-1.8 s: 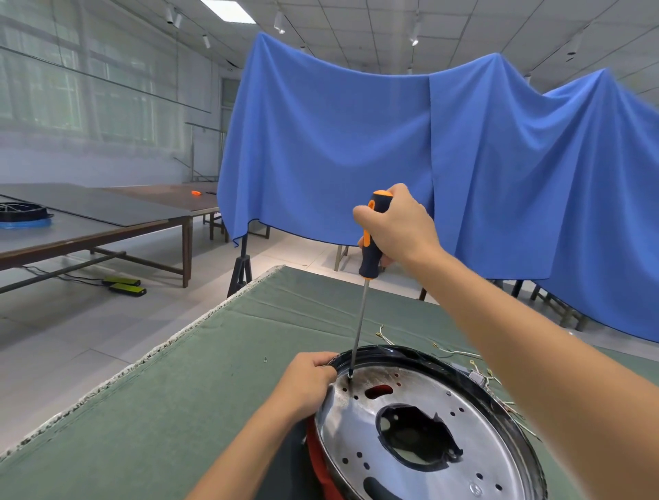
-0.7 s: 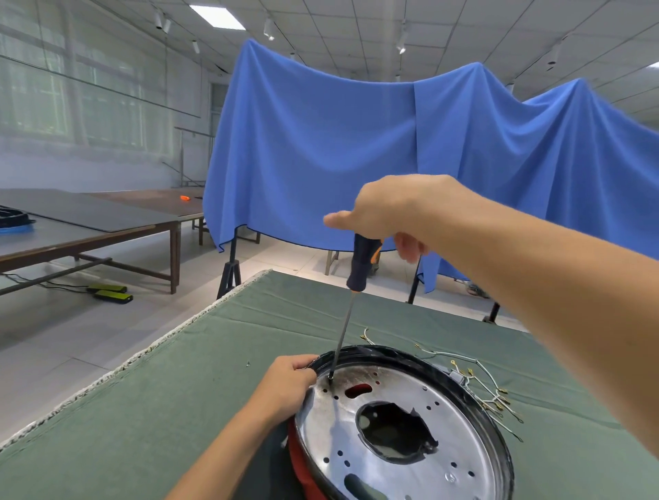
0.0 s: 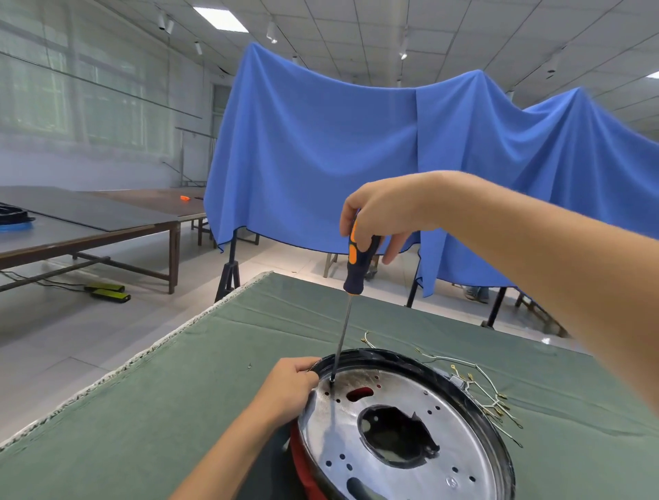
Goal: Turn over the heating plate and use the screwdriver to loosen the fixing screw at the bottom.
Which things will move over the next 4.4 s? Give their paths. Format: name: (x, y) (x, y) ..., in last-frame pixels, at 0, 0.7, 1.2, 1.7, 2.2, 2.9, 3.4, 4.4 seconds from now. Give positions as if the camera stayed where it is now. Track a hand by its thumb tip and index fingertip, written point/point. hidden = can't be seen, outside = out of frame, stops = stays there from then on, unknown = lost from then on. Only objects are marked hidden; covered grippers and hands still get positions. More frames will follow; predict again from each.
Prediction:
black and orange screwdriver: (354, 285) (364, 286) (369, 288) (379, 291) (377, 294) (385, 291) (391, 293) (405, 297)
right hand: (356, 240)/(352, 239) (362, 216)/(388, 232) (376, 231)/(379, 238) (388, 235)/(382, 240) (373, 241)/(382, 250) (390, 241)/(389, 241) (391, 231)/(405, 249) (410, 259)/(410, 254)

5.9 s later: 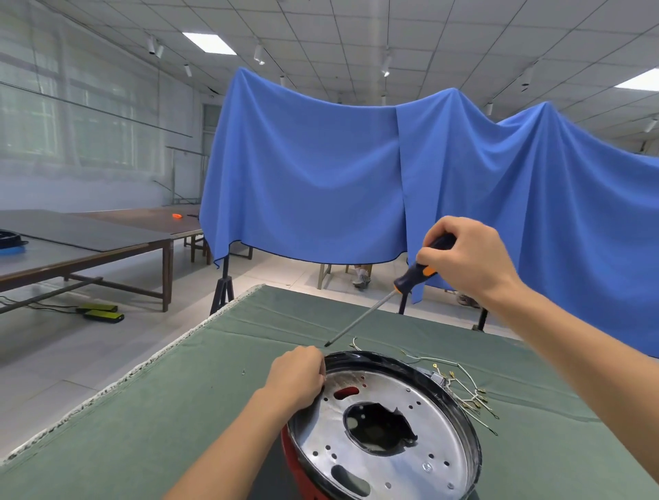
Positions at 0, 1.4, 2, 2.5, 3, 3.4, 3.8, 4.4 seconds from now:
black and orange screwdriver: (404, 283) (343, 371) (344, 370) (354, 363) (389, 346) (386, 341) (391, 340) (391, 337)
round metal heating plate with red base: (381, 429) (382, 443) (382, 443) (382, 442) (355, 398) (362, 410) (364, 421) (370, 436)
left hand: (315, 370)/(320, 374) (232, 363)/(236, 360) (255, 371)/(256, 366) (311, 365)/(316, 353) (280, 378)/(288, 340) (288, 369)/(284, 376) (288, 385)/(292, 366) (283, 392)/(309, 376)
right hand: (420, 254)/(423, 250) (354, 396)/(364, 381) (356, 395)/(365, 383) (363, 377)/(373, 369) (403, 349)/(416, 346) (412, 326)/(424, 331) (424, 328)/(440, 337) (422, 312)/(428, 311)

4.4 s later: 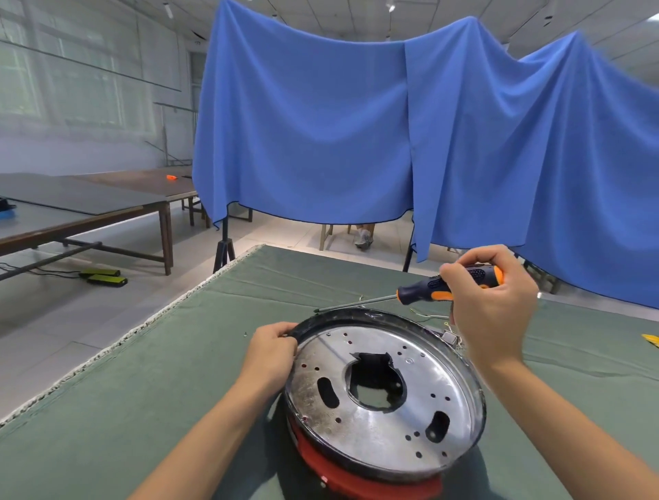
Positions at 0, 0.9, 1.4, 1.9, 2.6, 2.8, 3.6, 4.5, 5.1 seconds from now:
black and orange screwdriver: (409, 295) (391, 283) (391, 280) (353, 244) (353, 241) (351, 240) (346, 240) (358, 239) (370, 240)
round metal heating plate with red base: (383, 397) (384, 388) (383, 390) (383, 385) (384, 383) (384, 384) (383, 388) (384, 387) (384, 382)
right hand: (446, 267)/(453, 265) (413, 244)/(420, 246) (412, 238)/(417, 240) (358, 188)/(373, 192) (348, 197)/(368, 201) (342, 171)/(369, 183) (341, 202)/(346, 198) (357, 200)/(367, 200) (380, 186)/(375, 194)

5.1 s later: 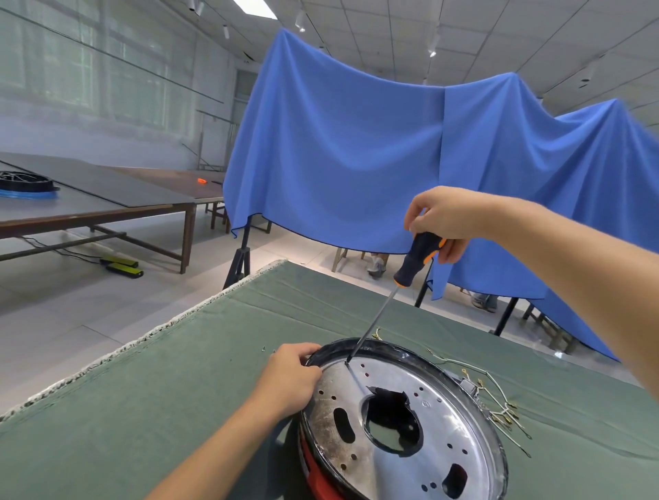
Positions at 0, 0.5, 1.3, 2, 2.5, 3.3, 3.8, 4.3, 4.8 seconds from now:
black and orange screwdriver: (404, 276) (398, 274) (402, 274) (391, 276) (395, 279) (411, 293) (438, 282) (427, 329) (400, 351)
round metal heating plate with red base: (401, 423) (400, 424) (400, 424) (402, 437) (402, 443) stops
left hand: (313, 374)/(335, 357) (313, 372)/(336, 359) (313, 371)/(336, 359) (328, 359)/(340, 329) (337, 354)/(341, 352) (342, 357)/(352, 354) (348, 354)/(352, 356) (357, 340)/(352, 342) (289, 317)/(293, 314)
right hand: (420, 226)/(414, 232) (411, 222)/(404, 222) (408, 228)/(405, 226) (400, 227)/(391, 221) (388, 223)/(395, 229) (420, 237)/(428, 231) (455, 228)/(454, 230) (449, 314)/(463, 321) (399, 365)/(411, 360)

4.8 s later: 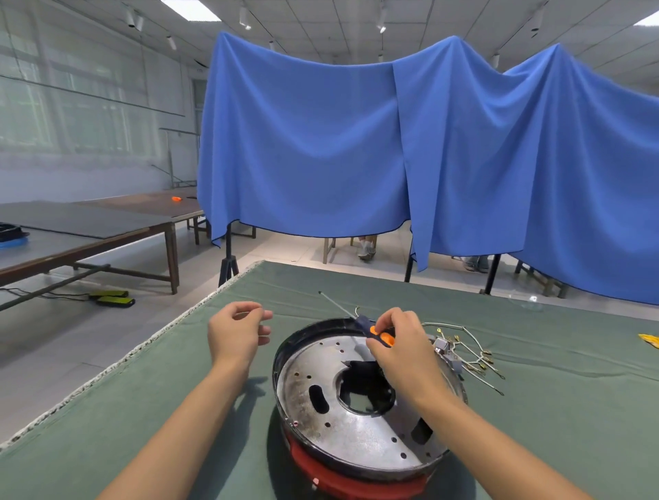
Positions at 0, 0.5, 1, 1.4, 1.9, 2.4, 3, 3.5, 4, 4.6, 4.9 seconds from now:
black and orange screwdriver: (364, 324) (356, 331) (356, 334) (357, 334) (357, 334) (357, 333) (367, 319) (381, 310) (404, 311) (401, 285) (399, 288)
round metal heating plate with red base: (368, 406) (368, 406) (368, 406) (368, 406) (368, 406) (368, 406) (363, 406) (347, 400) (354, 407) (361, 415) (364, 415)
left hand: (257, 313)/(260, 309) (247, 342)/(250, 335) (253, 349)/(259, 346) (259, 342)/(265, 341) (256, 347)/(264, 344) (254, 345)/(255, 333) (289, 347)/(302, 345) (269, 347)/(267, 357) (269, 350)/(291, 321) (281, 352)/(277, 358) (289, 354)/(290, 361)
right hand: (366, 337)/(374, 330) (361, 357)/(358, 330) (363, 358)/(359, 332) (364, 360)/(360, 333) (363, 361)/(360, 335) (363, 363)/(360, 336) (383, 336)/(387, 315) (400, 301)/(417, 292) (428, 290)/(441, 290) (419, 238)/(429, 247) (412, 244)/(425, 254)

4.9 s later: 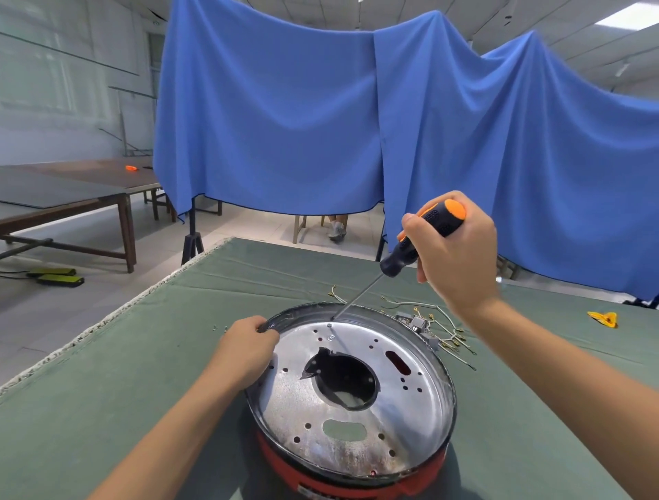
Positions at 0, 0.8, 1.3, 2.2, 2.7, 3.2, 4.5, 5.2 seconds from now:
black and orange screwdriver: (391, 265) (386, 263) (350, 231) (358, 233) (351, 231) (351, 229) (343, 232) (352, 232)
round metal heating plate with red base: (350, 396) (353, 396) (355, 390) (354, 380) (354, 378) (353, 382) (355, 384) (355, 390)
left hand: (267, 334)/(268, 342) (275, 333)/(283, 312) (273, 337)/(289, 313) (271, 339)/(293, 322) stops
right hand: (408, 217)/(420, 229) (398, 219)/(411, 228) (356, 170)/(360, 175) (348, 191)/(368, 197) (333, 179)/(361, 188) (323, 194)/(364, 196) (340, 176)/(337, 186) (354, 176)/(357, 185)

